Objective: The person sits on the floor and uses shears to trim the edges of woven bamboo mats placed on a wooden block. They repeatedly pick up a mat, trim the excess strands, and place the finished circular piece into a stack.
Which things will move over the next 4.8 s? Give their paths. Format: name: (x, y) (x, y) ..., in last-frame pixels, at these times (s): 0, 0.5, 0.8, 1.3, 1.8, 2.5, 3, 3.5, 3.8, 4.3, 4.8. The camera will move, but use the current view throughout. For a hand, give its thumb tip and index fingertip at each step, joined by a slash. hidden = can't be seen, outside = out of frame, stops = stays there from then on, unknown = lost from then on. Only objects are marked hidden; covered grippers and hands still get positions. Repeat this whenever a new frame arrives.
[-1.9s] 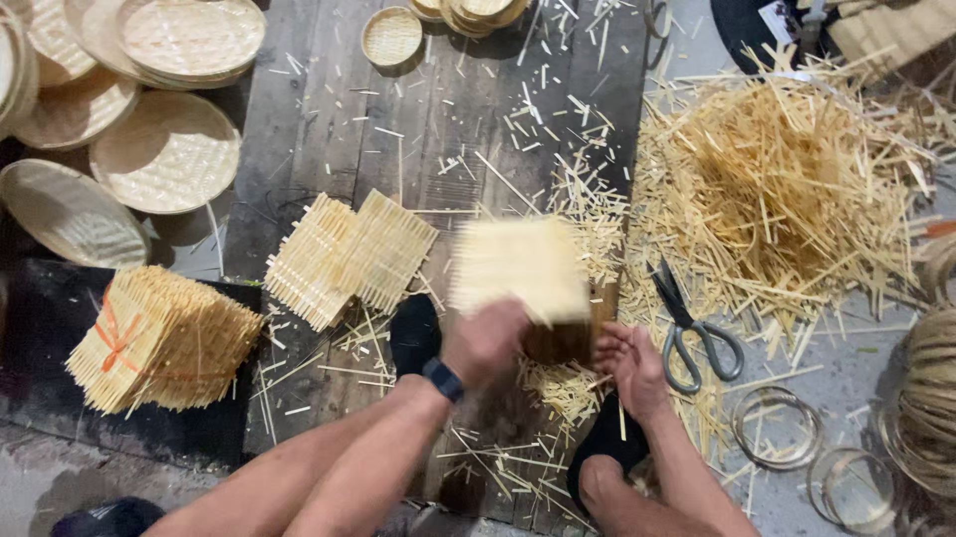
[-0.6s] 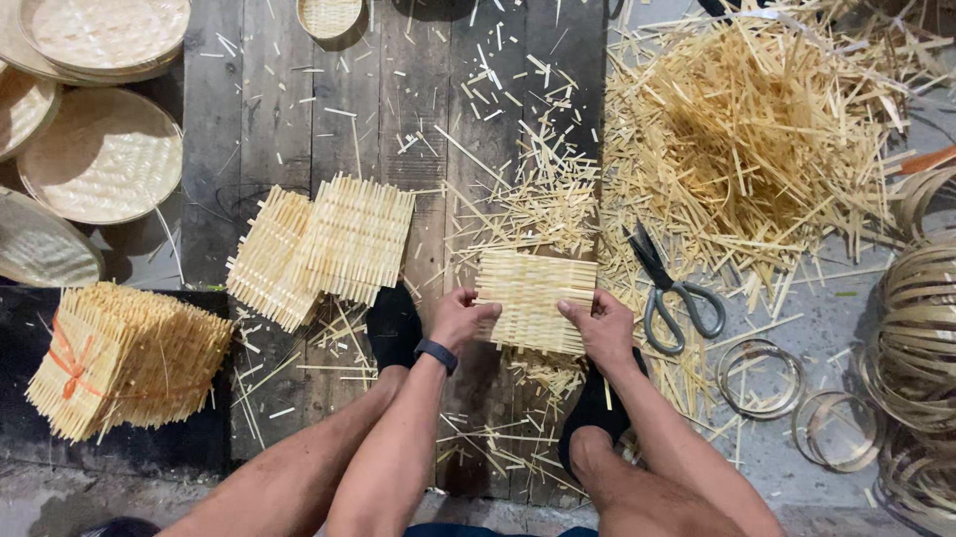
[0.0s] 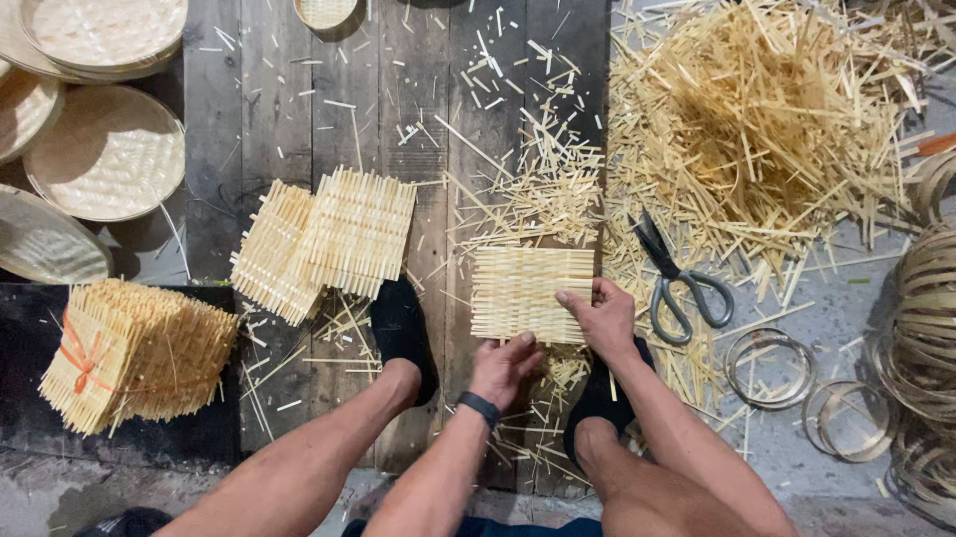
woven bamboo mat: (532, 294) (532, 286) (537, 288) (545, 309) stops
thin bamboo ring: (769, 368) (769, 368) (769, 368) (793, 346) (693, 444) (586, 331) (570, 325) (569, 331) (568, 315) (553, 274) (554, 269)
left hand: (525, 334)/(516, 331) (523, 333)/(516, 328) (530, 330)/(529, 329) (617, 367)/(602, 354) (633, 357)/(633, 379) (508, 271)/(531, 307) (523, 260)/(518, 273) (539, 265)/(527, 279) (530, 255)/(529, 280) (513, 269)/(508, 263) (515, 268)/(512, 258)
right hand: (561, 296)/(571, 289) (564, 291)/(577, 280) (685, 292)/(695, 284) (781, 324)/(783, 321) (668, 407)/(684, 385) (574, 311)/(584, 279) (633, 279)/(610, 315) (606, 281)/(628, 323) (622, 276)/(612, 311) (585, 269)/(594, 257) (587, 261)/(597, 253)

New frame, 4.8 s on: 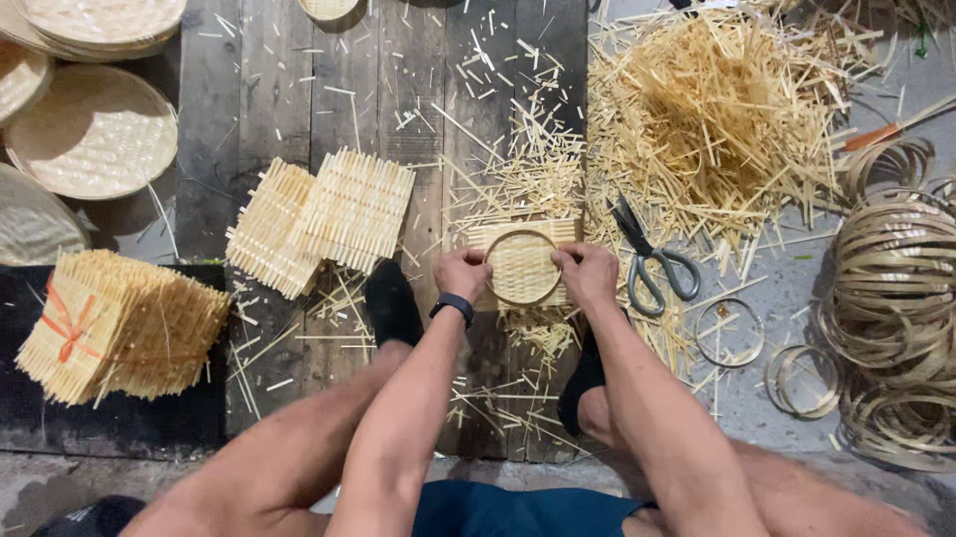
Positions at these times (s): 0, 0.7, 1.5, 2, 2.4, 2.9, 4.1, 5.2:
woven bamboo mat: (523, 264) (523, 264) (550, 276) (542, 276) (539, 278) (541, 273) (546, 230) (550, 239)
thin bamboo ring: (523, 267) (521, 275) (536, 281) (526, 279) (523, 282) (519, 267) (529, 251) (530, 261)
large grey-handled shears: (650, 257) (650, 257) (650, 257) (650, 257) (650, 257) (650, 257) (591, 266) (602, 268)
left hand: (487, 267)/(484, 258) (488, 266)/(483, 263) (530, 246)/(530, 242) (511, 236)/(510, 237) (514, 236)/(509, 242) (514, 296)/(522, 284) (539, 271)/(524, 238) (542, 272)/(522, 244)
right hand: (556, 255)/(563, 248) (554, 261)/(561, 255) (519, 311)/(516, 327) (546, 263)/(554, 274) (541, 257)/(554, 270) (730, 259)/(748, 261) (595, 286)/(618, 272) (613, 278)/(628, 264)

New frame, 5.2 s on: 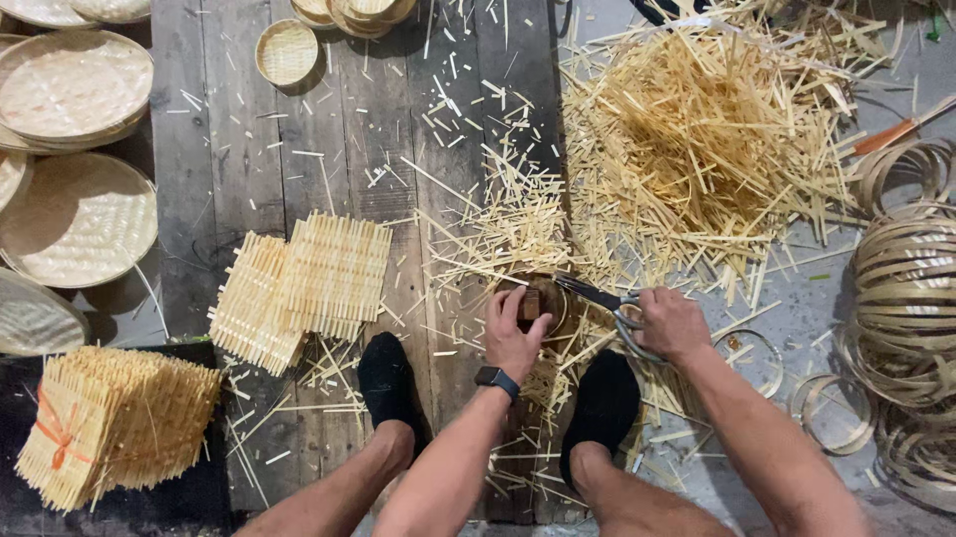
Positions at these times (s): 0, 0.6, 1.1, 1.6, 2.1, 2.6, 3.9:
woven bamboo mat: (532, 307) (534, 309) (532, 313) (531, 315) (528, 312) (534, 314) (541, 327)
thin bamboo ring: (532, 307) (534, 309) (532, 313) (531, 315) (528, 312) (534, 314) (541, 327)
large grey-handled shears: (615, 306) (604, 303) (600, 304) (603, 308) (609, 310) (614, 298) (659, 288)
round dark wooden mold: (532, 306) (538, 310) (535, 313) (535, 316) (531, 313) (536, 316) (541, 323)
left hand: (545, 319)/(522, 289) (540, 327)/(538, 291) (545, 325)/(524, 289) (545, 332)/(538, 298) (538, 331)/(529, 294) (529, 338)/(545, 307) (507, 318)/(518, 319)
right hand: (629, 316)/(647, 299) (623, 319)/(647, 300) (607, 325)/(639, 303) (615, 319)/(636, 306) (624, 321)/(640, 309) (621, 318)/(648, 301) (573, 331)/(574, 339)

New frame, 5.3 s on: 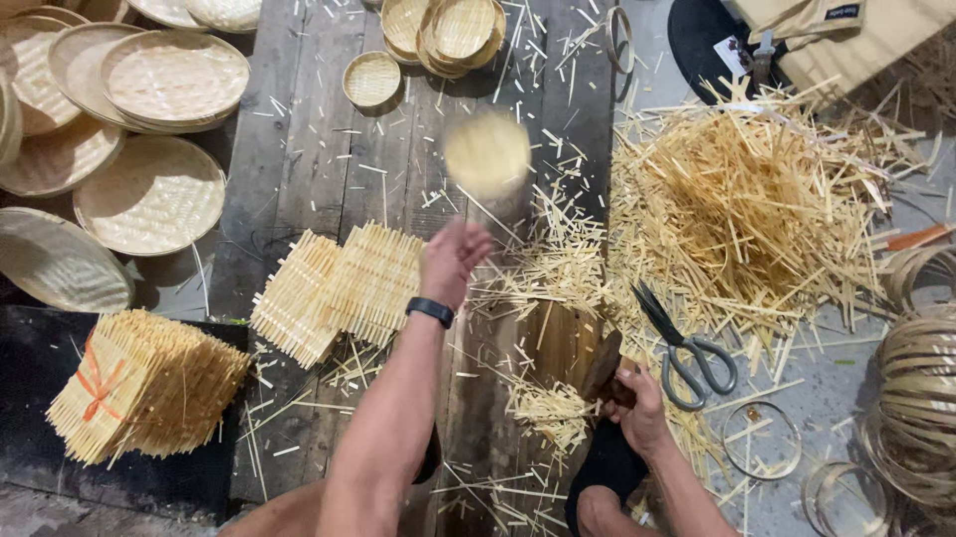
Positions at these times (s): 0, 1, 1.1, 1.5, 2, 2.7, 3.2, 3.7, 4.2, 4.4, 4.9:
woven bamboo mat: (487, 154) (456, 13) stops
woven bamboo mat: (376, 282) (379, 277) (382, 277) (531, 318) (551, 353) (590, 357) stops
thin bamboo ring: (487, 154) (456, 13) stops
thin bamboo ring: (760, 440) (760, 440) (760, 440) (760, 440) (760, 440) (760, 440) (757, 449) (761, 375) (671, 453) (638, 472) (624, 421)
round dark wooden mold: (602, 365) (548, 362) (550, 362) (564, 378) hidden hidden hidden hidden hidden hidden hidden
left hand: (468, 232)/(475, 232) (376, 310)/(372, 328) (378, 309)/(373, 321) (479, 325)/(471, 325) (511, 357)/(504, 346) (564, 376)/(554, 351) outside/(688, 514) (750, 520)/(762, 467) (623, 397)/(654, 383) (605, 335)/(624, 396) (575, 314)/(580, 372)
right hand: (628, 371)/(615, 365) (568, 374)/(565, 377) (570, 375)/(567, 380) (627, 347)/(598, 348) (578, 362)/(582, 354) (757, 436)/(783, 435) (799, 446)/(806, 445) (792, 428)/(803, 427) (660, 423)/(660, 397) (617, 432)/(618, 415) (590, 379)/(607, 356)

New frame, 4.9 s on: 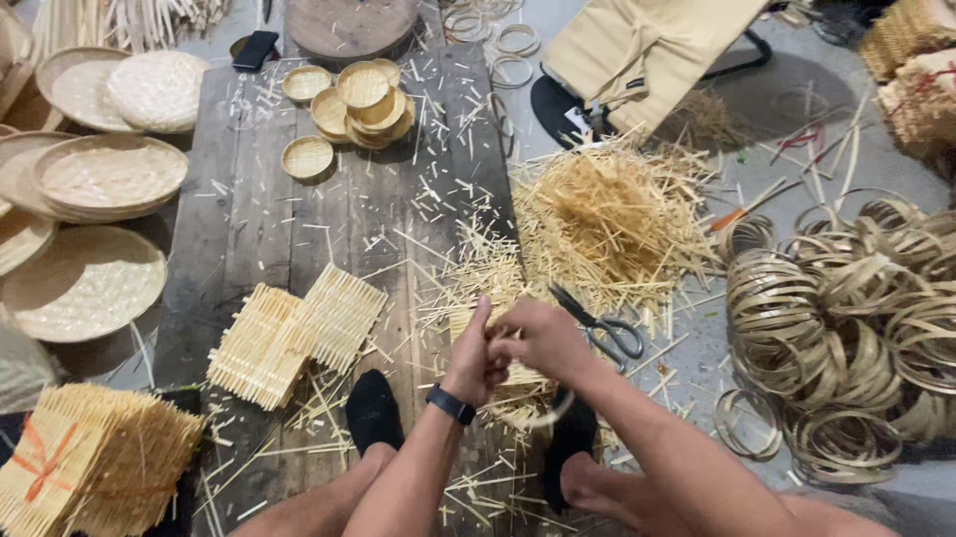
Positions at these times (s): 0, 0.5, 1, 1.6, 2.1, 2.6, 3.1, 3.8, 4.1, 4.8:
woven bamboo mat: (508, 365) (508, 365) (508, 365) (508, 365) (508, 365) (508, 365) (508, 365) (498, 327) (495, 323) (490, 327)
thin bamboo ring: (529, 380) (507, 347) (504, 357) (492, 363) (489, 362) (488, 361) (489, 367) (495, 364) (493, 366) (485, 368)
left hand: (475, 300)/(487, 342) (475, 298)/(473, 310) (474, 302)/(468, 319) (456, 347)/(452, 340) (456, 348)/(452, 342) (457, 349)/(451, 342) (456, 354)/(451, 347) (488, 313)/(487, 314) (484, 315)/(485, 316) (461, 332)/(451, 334)
right hand: (494, 339)/(503, 323) (533, 298)/(525, 326) (522, 303)/(526, 331) (515, 342)/(522, 337) (515, 342)/(521, 338) (516, 343)/(520, 338) (515, 348)/(522, 342) (484, 377)/(484, 397) (506, 321)/(514, 327) (469, 313)/(483, 319)

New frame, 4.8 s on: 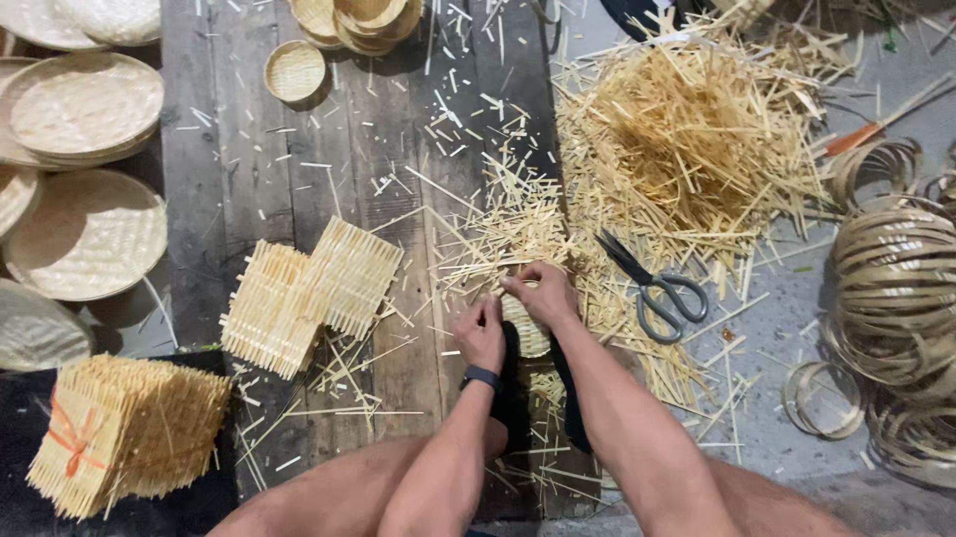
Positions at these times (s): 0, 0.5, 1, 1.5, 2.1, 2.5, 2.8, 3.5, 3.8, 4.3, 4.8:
large grey-handled shears: (653, 285) (653, 285) (648, 293) (632, 300) (601, 341) (599, 325) (603, 316) (607, 318) (593, 312) (606, 315) (604, 314)
round dark wooden mold: hidden hidden (522, 326) (532, 310) (533, 316) (541, 315) (539, 316) (533, 316) (533, 318) (530, 319) (520, 319)
left hand: (494, 299)/(484, 298) (513, 290)/(500, 273) (514, 367)/(521, 343) (531, 330)/(538, 297) (528, 335)/(537, 301) (552, 332)/(536, 296) (553, 329)/(527, 302) (546, 336)/(534, 301) (548, 333)/(542, 305) (539, 338)/(532, 304) (539, 334)/(510, 300)
right hand: (503, 282)/(521, 286) (623, 234)/(634, 231) (670, 337)/(682, 317) (641, 344)/(645, 322) (591, 363)/(604, 378) (614, 346)/(637, 324) (614, 334)/(633, 313) (622, 328)/(635, 316) (607, 322)/(624, 308) (625, 327)/(639, 317) (627, 323)/(636, 313)

